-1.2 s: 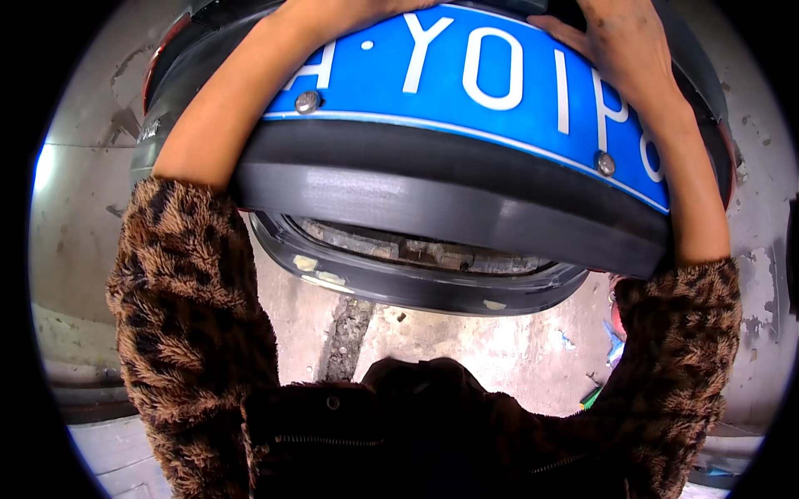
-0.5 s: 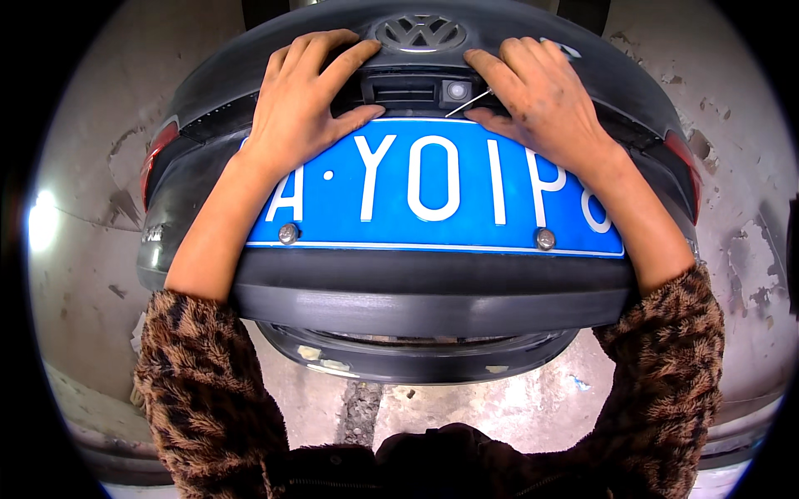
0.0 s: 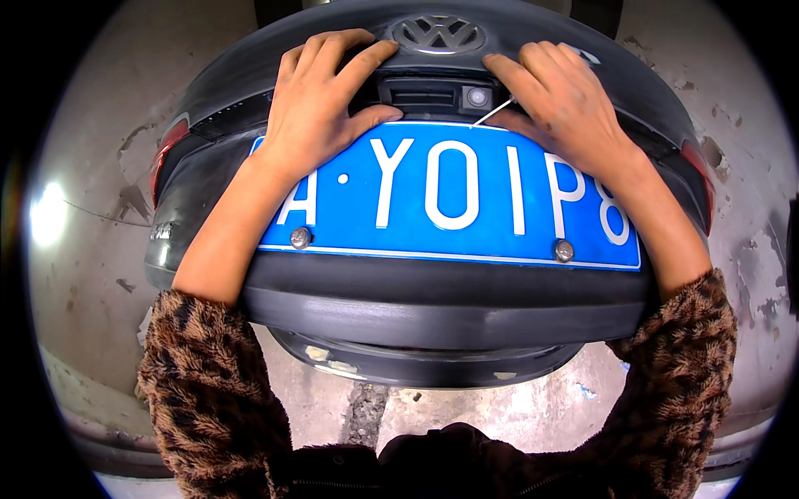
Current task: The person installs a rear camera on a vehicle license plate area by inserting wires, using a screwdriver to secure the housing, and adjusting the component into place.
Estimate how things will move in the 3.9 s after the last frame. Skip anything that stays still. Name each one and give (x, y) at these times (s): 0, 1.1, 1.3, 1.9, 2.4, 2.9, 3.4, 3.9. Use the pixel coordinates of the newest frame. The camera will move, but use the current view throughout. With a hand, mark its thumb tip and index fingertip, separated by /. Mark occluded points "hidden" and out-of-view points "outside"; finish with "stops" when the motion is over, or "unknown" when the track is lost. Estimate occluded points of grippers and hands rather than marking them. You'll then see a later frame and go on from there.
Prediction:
small screwdriver: (509, 102) (513, 130) (511, 130) (510, 134) (524, 125) (524, 103) (506, 100) (508, 89)
left hand: (385, 111)/(391, 44) (372, 112)/(384, 76) (373, 114)/(388, 78) (387, 104)/(389, 81) (393, 98)/(382, 80) (393, 92)/(378, 53) (394, 88)/(373, 46) (393, 84)/(369, 33)
right hand: (495, 112)/(488, 68) (498, 117)/(492, 90) (497, 113)/(489, 89) (498, 114)/(488, 92) (503, 105)/(496, 84) (498, 96)/(501, 73) (491, 113)/(489, 59) (501, 101)/(498, 54)

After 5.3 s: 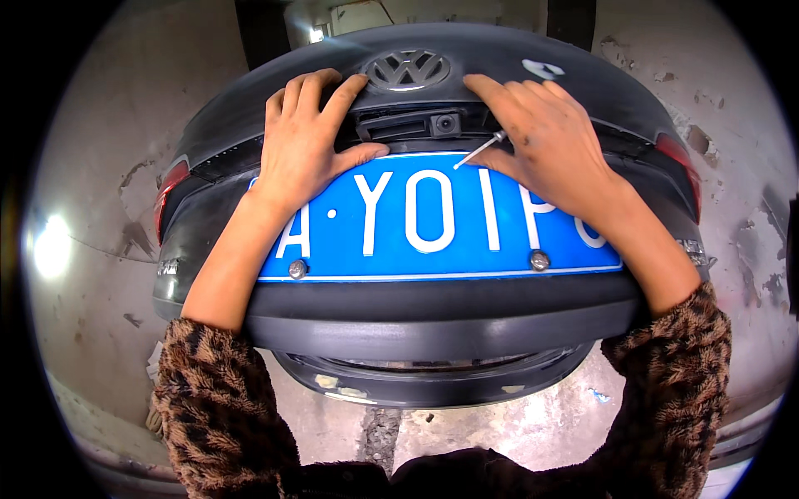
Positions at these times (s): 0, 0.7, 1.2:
dark gray trunk lid with blue license plate: (423, 210) (412, 165) (426, 301)
small screwdriver: (497, 137) (510, 173) hidden
left hand: (372, 143)/(360, 75) (286, 133)/(277, 126) (328, 289)/(320, 282)
right hand: (476, 155)/(474, 85) (503, 165)/(509, 143) (518, 308)/(513, 297)

